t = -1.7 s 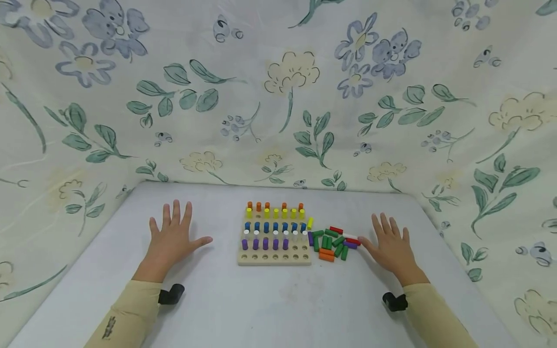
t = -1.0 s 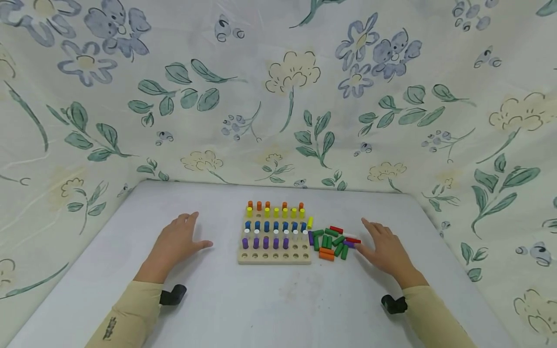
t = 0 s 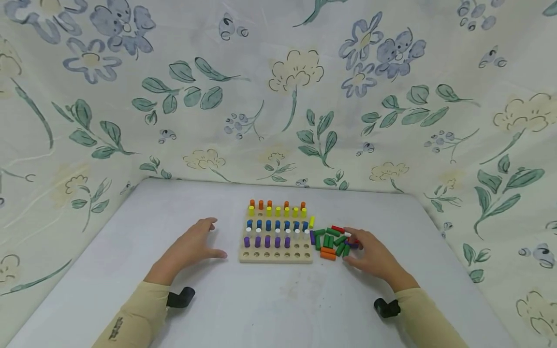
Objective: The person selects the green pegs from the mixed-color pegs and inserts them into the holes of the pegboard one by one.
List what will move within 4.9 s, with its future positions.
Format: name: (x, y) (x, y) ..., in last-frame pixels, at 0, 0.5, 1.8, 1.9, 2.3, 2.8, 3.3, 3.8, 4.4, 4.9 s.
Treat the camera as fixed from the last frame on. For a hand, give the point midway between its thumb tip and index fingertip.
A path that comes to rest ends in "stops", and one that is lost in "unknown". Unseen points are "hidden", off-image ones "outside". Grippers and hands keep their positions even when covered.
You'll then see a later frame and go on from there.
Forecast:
green cylindrical peg: (346, 251) (346, 251) (346, 251) (346, 251) (348, 252) (348, 251) (348, 249) (346, 246) (341, 244) (335, 243)
left hand: (210, 237) (216, 239) (228, 243) (230, 244) (232, 247) unknown
right hand: (329, 243) (327, 243) (330, 238) (331, 238) (332, 237) (331, 238) (332, 248) (331, 247) (324, 244) (316, 244)

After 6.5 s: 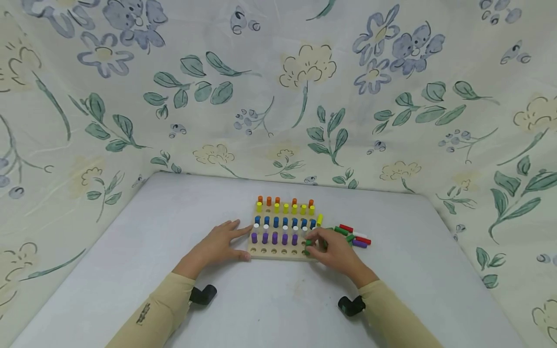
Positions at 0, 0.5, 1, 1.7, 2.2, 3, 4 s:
green cylindrical peg: (309, 243) (303, 243) (296, 242) (287, 242) (280, 243) (270, 242) (254, 245)
right hand: (292, 243) (285, 243) (278, 243) (271, 244) (264, 244) (253, 243) (240, 244)

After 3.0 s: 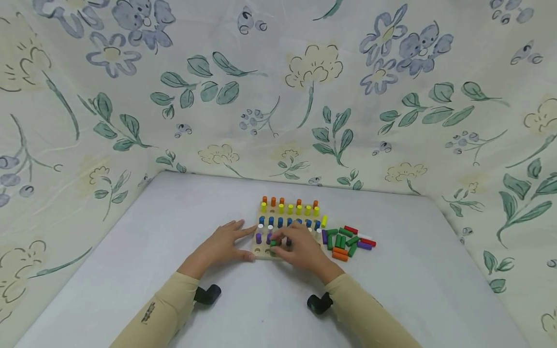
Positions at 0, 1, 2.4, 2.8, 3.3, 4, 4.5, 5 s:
green cylindrical peg: (274, 243) (259, 245) stops
right hand: (257, 243) (244, 244) (250, 245) (253, 246) (261, 246) (271, 247) (279, 247) (288, 246)

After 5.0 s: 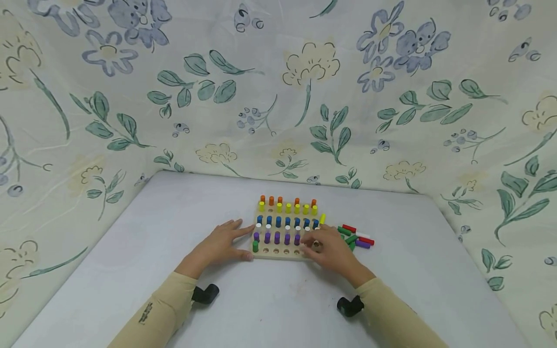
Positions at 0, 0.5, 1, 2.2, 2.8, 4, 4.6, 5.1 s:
right hand: (286, 246) (296, 245) (303, 245) (311, 238) (311, 236) stops

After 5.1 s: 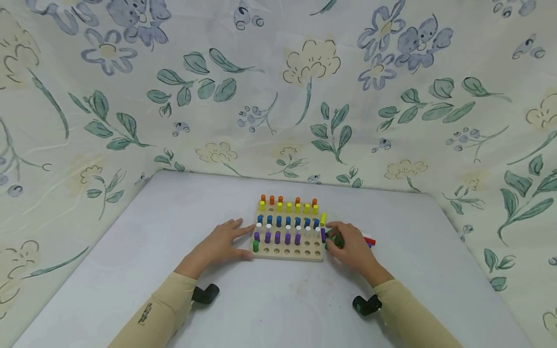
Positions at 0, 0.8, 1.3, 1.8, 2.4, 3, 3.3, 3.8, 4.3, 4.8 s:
green cylindrical peg: (328, 242) (331, 239) (328, 238) (321, 240) (310, 241) (297, 242) (293, 242) (285, 242) (276, 242) (269, 243)
right hand: (311, 232) (312, 240) (310, 238) (303, 239) (291, 241) (280, 242) (275, 243) (268, 243) (259, 242) (253, 242)

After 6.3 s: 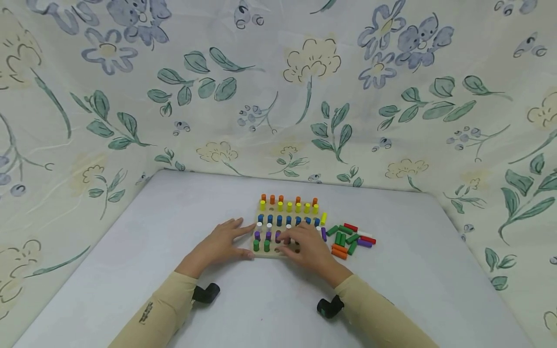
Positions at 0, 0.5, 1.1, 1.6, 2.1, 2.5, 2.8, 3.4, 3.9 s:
right hand: (265, 243) (275, 243) (283, 244) (293, 242) (307, 241) (314, 238) (320, 236) (321, 235) (322, 232)

